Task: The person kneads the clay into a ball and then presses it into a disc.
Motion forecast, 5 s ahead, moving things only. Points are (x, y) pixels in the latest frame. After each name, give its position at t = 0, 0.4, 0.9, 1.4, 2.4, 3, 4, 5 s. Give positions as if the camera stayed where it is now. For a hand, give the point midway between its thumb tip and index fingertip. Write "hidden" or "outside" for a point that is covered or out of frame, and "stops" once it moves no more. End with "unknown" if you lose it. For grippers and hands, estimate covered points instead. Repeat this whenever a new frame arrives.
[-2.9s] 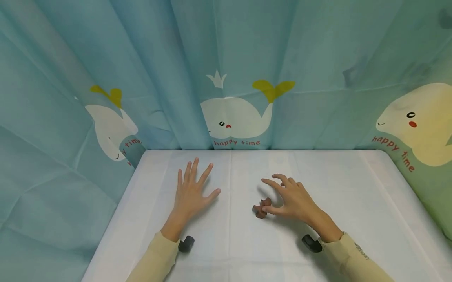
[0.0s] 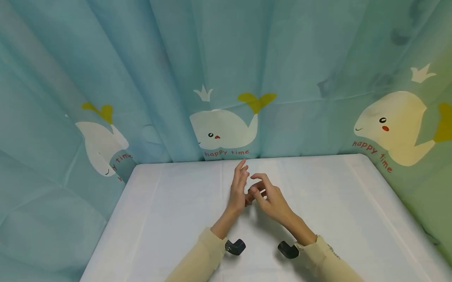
left hand: (246, 166) (249, 166) (244, 163) (246, 165) (249, 162) (248, 159) (244, 156) (245, 153)
right hand: (250, 184) (251, 175) (252, 169) (257, 163) (261, 163) (258, 161) stops

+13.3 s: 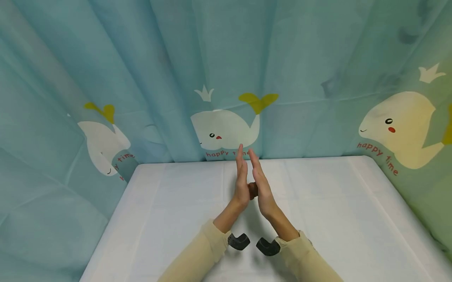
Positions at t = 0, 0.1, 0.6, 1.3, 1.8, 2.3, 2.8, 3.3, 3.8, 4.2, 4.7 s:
right hand: (254, 159) (256, 156) (260, 158) (257, 160) (260, 153) (255, 156) (255, 159) (262, 150) (260, 159) (262, 151) (257, 162)

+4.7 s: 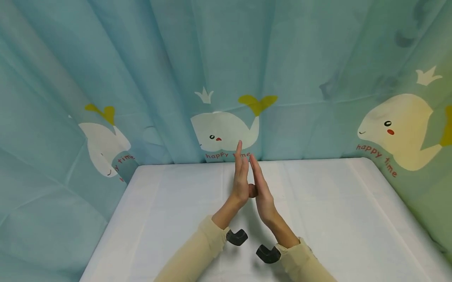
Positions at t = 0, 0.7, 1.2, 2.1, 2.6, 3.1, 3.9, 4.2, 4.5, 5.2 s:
left hand: (244, 151) (242, 151) (252, 162) (251, 160) (251, 152) (251, 163) (249, 158) (244, 152) (246, 156) (250, 156)
right hand: (256, 163) (256, 164) (263, 157) (265, 155) (264, 159) (266, 152) (263, 154) (259, 161) (258, 161) (262, 165)

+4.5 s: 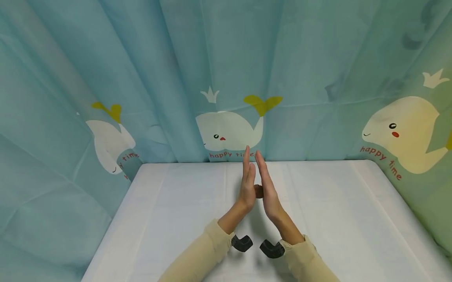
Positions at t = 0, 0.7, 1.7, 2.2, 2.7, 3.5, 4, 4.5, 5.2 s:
brown lump of clay: (258, 191) (261, 194) (263, 192) (259, 193) (264, 194) (261, 190) (259, 192) (267, 193) (268, 192)
left hand: (251, 155) (255, 156) (259, 160) (253, 151) (259, 162) (254, 159) (253, 151) (264, 162) (267, 163)
right hand: (262, 161) (267, 165) (270, 160) (266, 167) (269, 159) (268, 158) (265, 167) (271, 159) (274, 157)

